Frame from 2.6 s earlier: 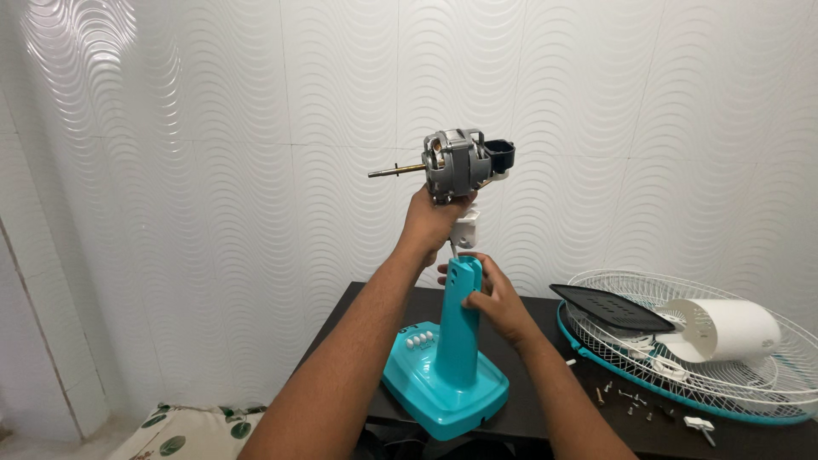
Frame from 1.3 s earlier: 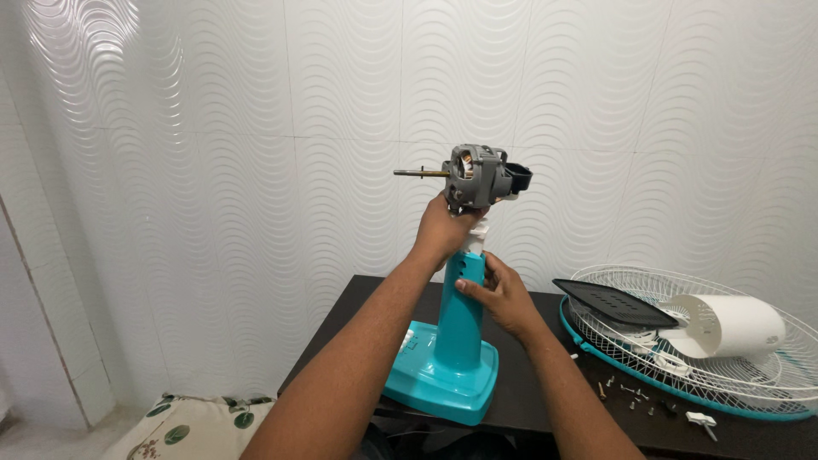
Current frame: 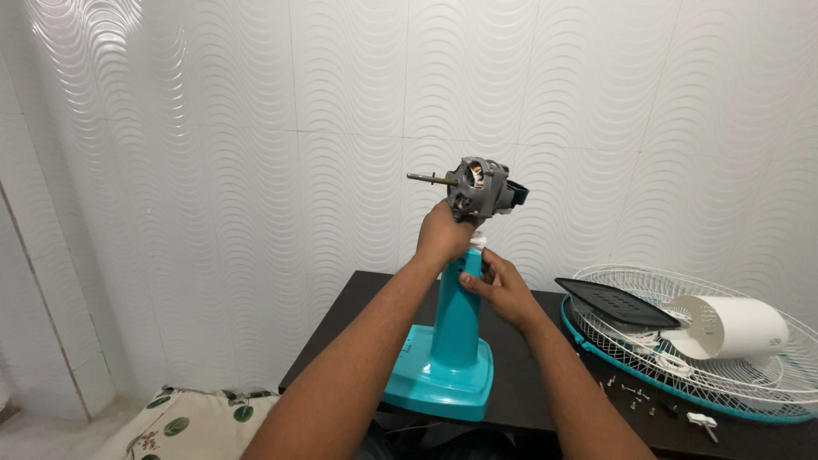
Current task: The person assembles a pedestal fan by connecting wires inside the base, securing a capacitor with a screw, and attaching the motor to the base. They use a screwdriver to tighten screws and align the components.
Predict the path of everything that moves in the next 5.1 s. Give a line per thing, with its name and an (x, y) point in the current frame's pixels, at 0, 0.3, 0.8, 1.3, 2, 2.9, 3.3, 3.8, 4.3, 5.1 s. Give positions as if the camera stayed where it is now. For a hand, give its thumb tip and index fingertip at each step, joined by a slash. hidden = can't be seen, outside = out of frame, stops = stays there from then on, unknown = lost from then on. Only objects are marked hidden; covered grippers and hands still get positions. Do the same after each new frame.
grey metal fan motor: (481, 188) (477, 186) (470, 186) (480, 185) (473, 185) (473, 186) (475, 187) (475, 186) (473, 154) (470, 169)
left hand: (479, 218)/(465, 212) (478, 216)/(463, 214) (475, 216)/(456, 218) (477, 217)/(457, 213) (473, 219)/(455, 218) (477, 220)/(459, 222) (483, 224)/(469, 226) (483, 222)/(483, 224) (490, 189)/(490, 190) (489, 197)/(491, 198)
right hand: (459, 276)/(459, 260) (458, 275)/(458, 258) (460, 275)/(459, 257) (455, 275)/(461, 254) (444, 281)/(458, 257) (430, 301)/(492, 268) (448, 316)/(470, 273) (450, 330)/(457, 272) (448, 329)/(459, 269) (457, 266)/(468, 256)

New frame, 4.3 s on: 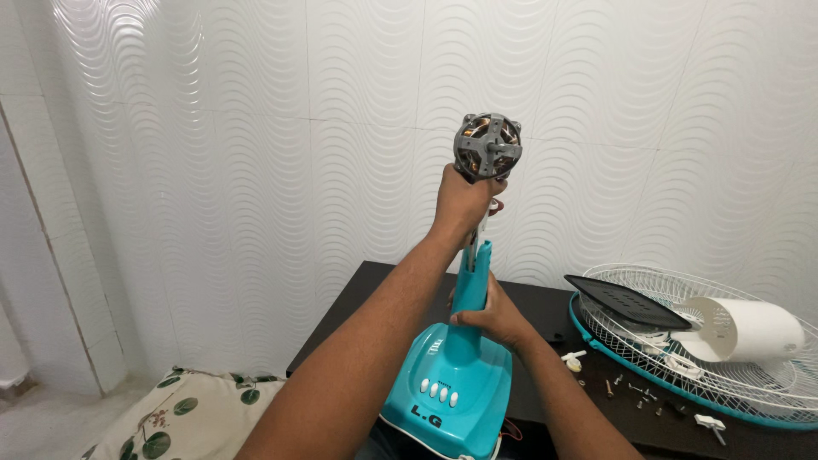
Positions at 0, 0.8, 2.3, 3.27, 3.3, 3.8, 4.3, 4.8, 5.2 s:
grey metal fan motor: (488, 147) (485, 162) (480, 179) (471, 178) stops
teal fan base with column: (460, 350) (462, 348) (453, 347) (439, 342) stops
left hand: (504, 183)/(504, 184) (503, 191)/(505, 192) (486, 217)/(487, 213) (467, 222)/(480, 211) (467, 222)/(479, 211) (468, 221)/(475, 216) (464, 220)/(471, 214) stops
right hand: (456, 322)/(468, 263) (468, 259)/(480, 250) (438, 295)/(481, 256) (428, 312)/(469, 290) stops

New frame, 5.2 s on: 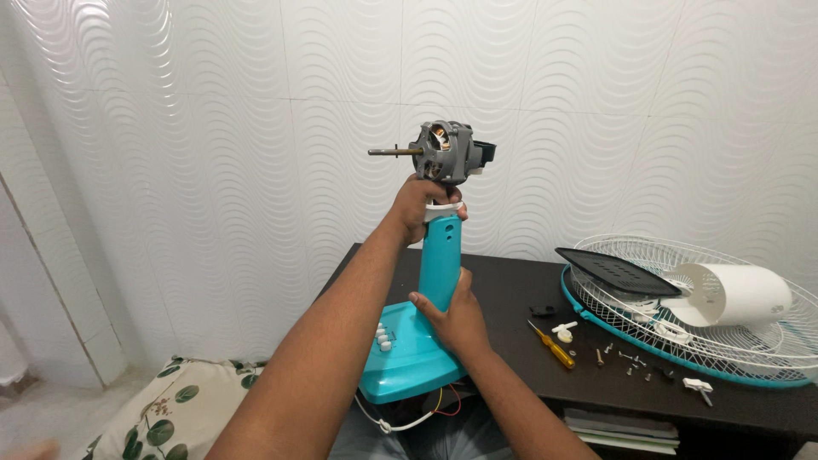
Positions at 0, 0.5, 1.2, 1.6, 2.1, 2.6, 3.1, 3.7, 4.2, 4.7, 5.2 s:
long metal bolt: (598, 356) (598, 356) (598, 356) (595, 352) (592, 346) (588, 340) (477, 250) (449, 228) stops
right hand: (412, 294)/(456, 268) (412, 294)/(458, 268) (490, 309)/(497, 300) (566, 336)/(570, 328) (591, 362)/(597, 355) (594, 344)/(598, 339) (480, 261)/(486, 251) (449, 236)/(455, 230) (449, 228)/(442, 236) (455, 234)/(450, 231) (453, 230)/(448, 219)

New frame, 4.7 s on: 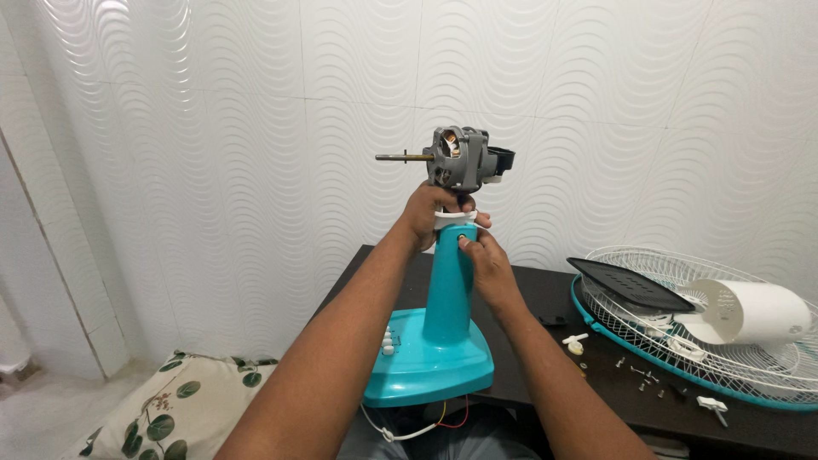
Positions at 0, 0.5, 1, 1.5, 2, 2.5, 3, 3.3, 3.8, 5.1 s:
grey metal fan motor: (460, 158) (460, 157) (460, 158) (467, 160) (464, 159) (457, 159) (436, 160) (447, 155) (468, 153) (475, 156)
teal fan base with column: (445, 328) (445, 328) (442, 330) (447, 331) (445, 328) (446, 350) (432, 334) (425, 326) (427, 306) (428, 317)
left hand: (454, 207)/(475, 192) (452, 206)/(474, 191) (454, 209)/(473, 195) (457, 210)/(473, 200) (465, 201)/(440, 197) (487, 219)/(426, 192) (462, 214)/(429, 199) (461, 212)/(446, 194) (468, 216)/(464, 190) (478, 203)/(470, 200)
right hand: (466, 241)/(459, 237) (464, 237)/(458, 225) (462, 243)/(456, 237) (470, 240)/(461, 239) (465, 237)/(458, 238) (447, 253)/(463, 240) (428, 284)/(470, 230) (425, 297)/(464, 241) (409, 311)/(449, 260) (565, 345)/(562, 337)

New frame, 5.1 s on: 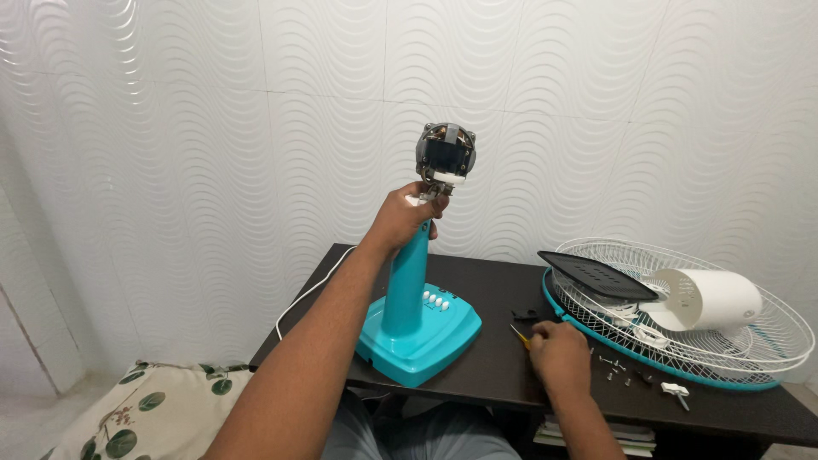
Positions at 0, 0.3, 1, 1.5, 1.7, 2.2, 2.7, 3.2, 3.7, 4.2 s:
right hand: (539, 335)/(536, 328) (552, 349)/(544, 341) (561, 359)/(552, 348) (566, 349)/(560, 339) (575, 354)/(564, 340) (564, 362)/(543, 350) (547, 336)/(541, 324) (435, 237)/(438, 226) (429, 232)/(433, 225) (428, 230)/(433, 227)

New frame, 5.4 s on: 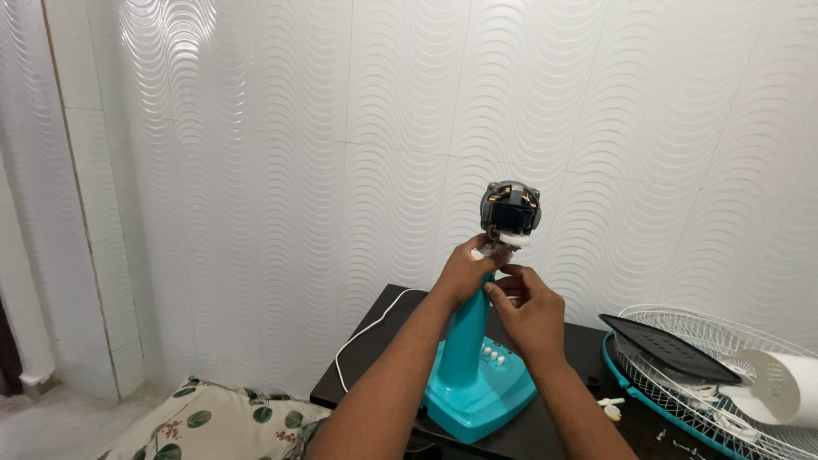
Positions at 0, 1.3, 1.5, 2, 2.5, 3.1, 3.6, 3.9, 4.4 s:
right hand: (488, 284)/(502, 269) (493, 279)/(498, 289) (504, 282)/(506, 276) (493, 283)/(497, 293) (492, 281)/(497, 283) stops

